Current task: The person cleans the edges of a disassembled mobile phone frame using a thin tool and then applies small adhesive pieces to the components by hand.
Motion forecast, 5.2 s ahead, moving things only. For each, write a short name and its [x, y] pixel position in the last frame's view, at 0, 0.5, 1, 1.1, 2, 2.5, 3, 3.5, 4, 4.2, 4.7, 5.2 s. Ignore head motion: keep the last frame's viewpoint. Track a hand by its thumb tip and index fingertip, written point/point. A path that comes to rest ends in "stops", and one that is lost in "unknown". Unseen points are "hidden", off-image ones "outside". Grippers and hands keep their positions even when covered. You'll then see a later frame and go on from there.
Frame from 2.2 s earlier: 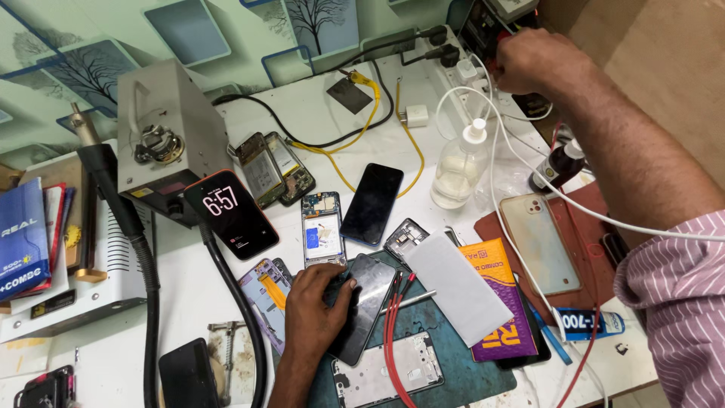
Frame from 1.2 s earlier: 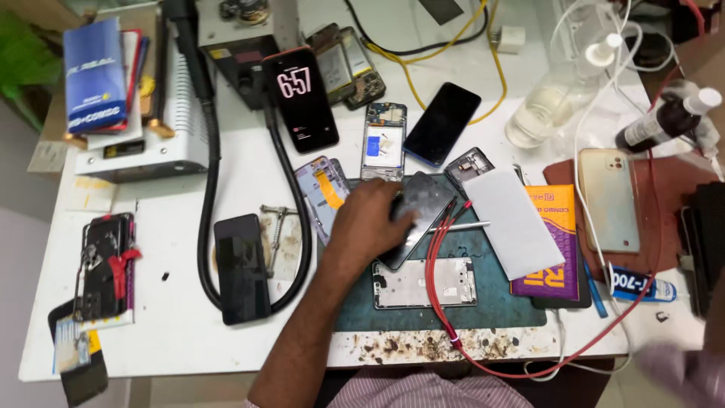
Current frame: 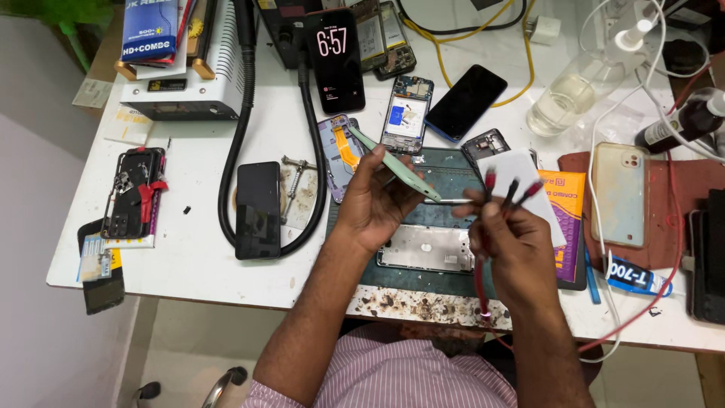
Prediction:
mint-green smartphone with black screen: [394, 165] [399, 168] [394, 164] [392, 161] [450, 161] [434, 164] [428, 173] [436, 177] [529, 200] [632, 213] [629, 221] [605, 220]
red multi-head charging cable: [480, 278] [510, 242] [483, 239] [485, 242] [499, 297] [459, 295] [439, 304] [443, 309] [496, 326] [554, 329] [594, 346] [590, 338]
left hand: [379, 149]/[403, 160] [381, 153]/[403, 163] [392, 160]/[403, 166] [395, 162]/[404, 166] [411, 177]/[424, 167] [399, 177]/[417, 158] [394, 180]/[410, 162] [402, 182]/[418, 165] [418, 194]/[428, 177] [432, 231]/[432, 204] [421, 281]/[435, 225] [417, 279]/[431, 220]
right hand: [484, 208]/[469, 192] [455, 214]/[458, 208] [455, 215]/[460, 207] [454, 217]/[460, 210] [496, 209]/[494, 195] [464, 225]/[459, 210] [444, 234]/[437, 219] [448, 238]/[447, 212] [539, 263]/[542, 245] [635, 283]/[637, 263] [656, 280]/[670, 269] [677, 266]/[680, 259]

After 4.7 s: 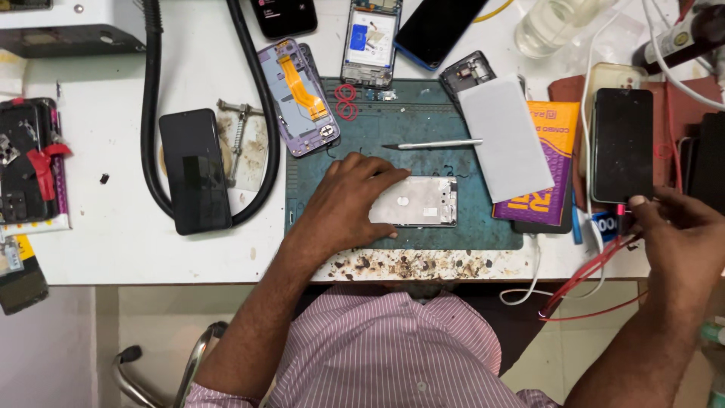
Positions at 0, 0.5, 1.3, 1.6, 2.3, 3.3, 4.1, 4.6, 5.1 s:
mint-green smartphone with black screen: [622, 146] [599, 147] stops
silver metal phone frame: [406, 201] [406, 197] [399, 202] [386, 200] [399, 201] [347, 146] [347, 150] stops
silver craft knife: [434, 144] [434, 144] [376, 139] [350, 184] [440, 189] [429, 226] [381, 218] [399, 180] [398, 172]
left hand: [392, 238]/[405, 173] [387, 236]/[400, 166] [335, 200]/[326, 159] [353, 232]/[343, 164] [385, 231]/[386, 172] [333, 175]/[328, 146] [331, 173]/[326, 145] [337, 179]/[328, 147] [339, 181]/[326, 146]
right hand: [638, 208]/[653, 195] [665, 194]/[668, 185] [415, 147]/[403, 131] [388, 196]/[385, 181] [478, 174]/[478, 163] [433, 227]/[423, 216] [372, 237]/[361, 211] [396, 192]/[382, 175] [384, 173]/[372, 163]

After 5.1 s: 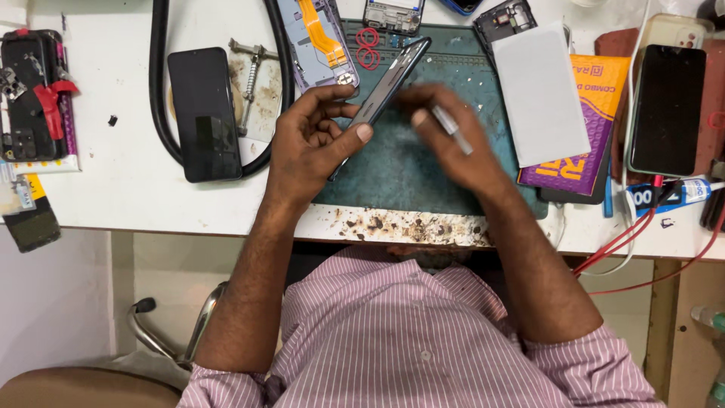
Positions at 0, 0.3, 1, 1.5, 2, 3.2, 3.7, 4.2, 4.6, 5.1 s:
silver metal phone frame: [381, 100] [383, 104] [398, 130] [401, 135] [409, 138] [399, 162] [411, 167] [427, 167] [429, 166] [422, 163]
silver craft knife: [449, 125] [476, 119] [491, 97] [502, 116] [494, 126] [416, 152] [451, 170] [443, 192] [479, 184] [472, 187]
left hand: [364, 133]/[351, 92] [374, 141]/[353, 97] [403, 161]/[375, 114] [416, 185]/[369, 109] [419, 188]/[374, 109] [392, 193]/[370, 123] [377, 159]/[365, 112] [378, 160]/[374, 112] [406, 202]/[407, 138] [413, 196]/[405, 129]
right hand: [415, 127]/[400, 115] [441, 110]/[435, 83] [474, 121]/[458, 131] [489, 111]/[460, 120] [483, 107]/[479, 88] [411, 147]/[404, 121] [409, 149]/[414, 142] [420, 171]/[420, 157] [449, 165]/[457, 147] [471, 174]/[482, 151]

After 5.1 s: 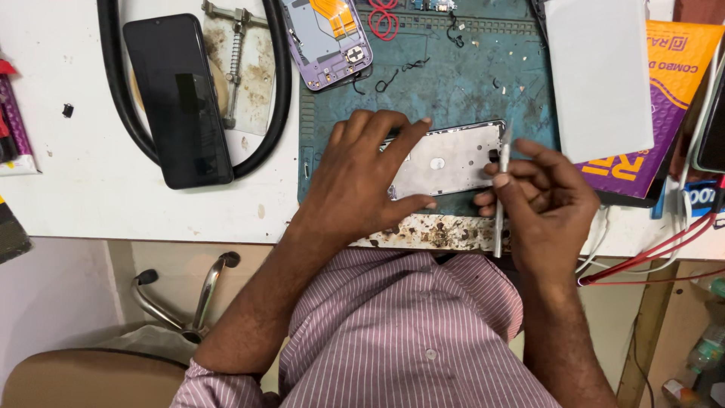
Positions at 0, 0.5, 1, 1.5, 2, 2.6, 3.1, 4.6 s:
silver craft knife: [501, 193] [461, 200] [444, 172] [440, 170] stops
left hand: [430, 205]/[422, 124] [401, 161]/[394, 115] [408, 161]/[406, 133] [408, 158]/[416, 138] [403, 153]/[417, 136] [398, 153]/[418, 135] [407, 158]/[417, 139] [402, 155]/[425, 136]
right hand: [501, 178]/[515, 148] [453, 186]/[462, 164] [442, 178]/[450, 155] [438, 178]/[442, 160] stops

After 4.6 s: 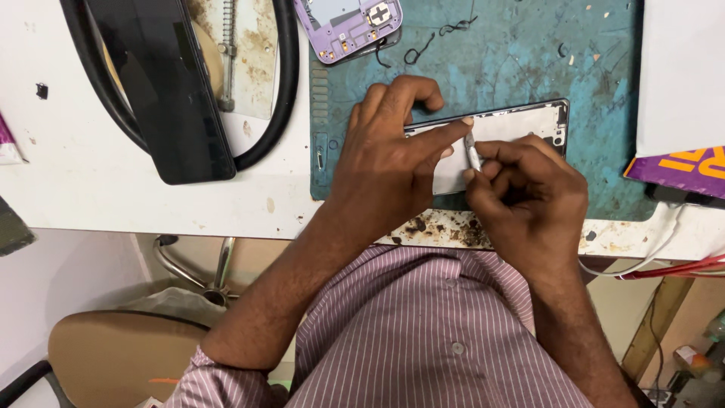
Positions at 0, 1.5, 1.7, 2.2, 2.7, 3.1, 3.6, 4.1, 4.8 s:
left hand: [436, 145]/[466, 124] [449, 147]/[455, 127] [448, 147]/[454, 127] [449, 146]/[443, 131] [450, 147]/[446, 129] [431, 146]/[465, 120] stops

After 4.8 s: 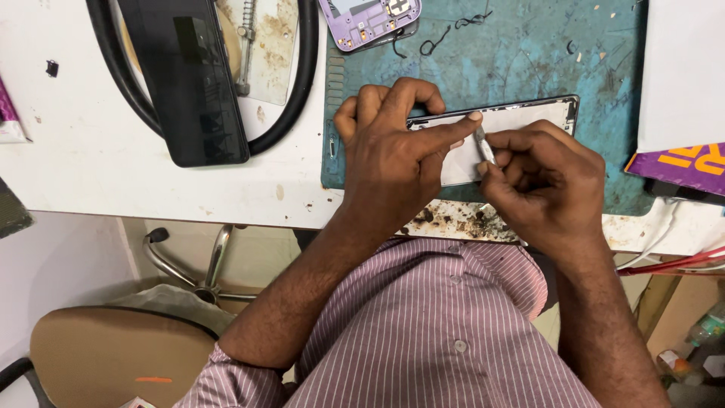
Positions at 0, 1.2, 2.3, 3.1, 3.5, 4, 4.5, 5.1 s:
silver metal phone frame: [493, 141] [494, 144] [492, 149] [480, 149] [486, 147] [475, 150] stops
silver craft knife: [487, 156] [494, 152] [519, 172] [529, 99] [522, 52] stops
left hand: [440, 131]/[475, 123] [459, 136]/[462, 87] [460, 123]/[465, 101] [449, 100]/[465, 98] [462, 101]/[473, 96] [470, 105]/[476, 97] [464, 103]/[477, 88] [457, 106]/[471, 96]
right hand: [486, 162]/[490, 139] [493, 158]/[497, 139] [517, 165]/[521, 142] [537, 124]/[540, 114] [523, 93]/[525, 88] [475, 118]/[488, 113] [490, 104]/[496, 116] [485, 117]/[490, 111]

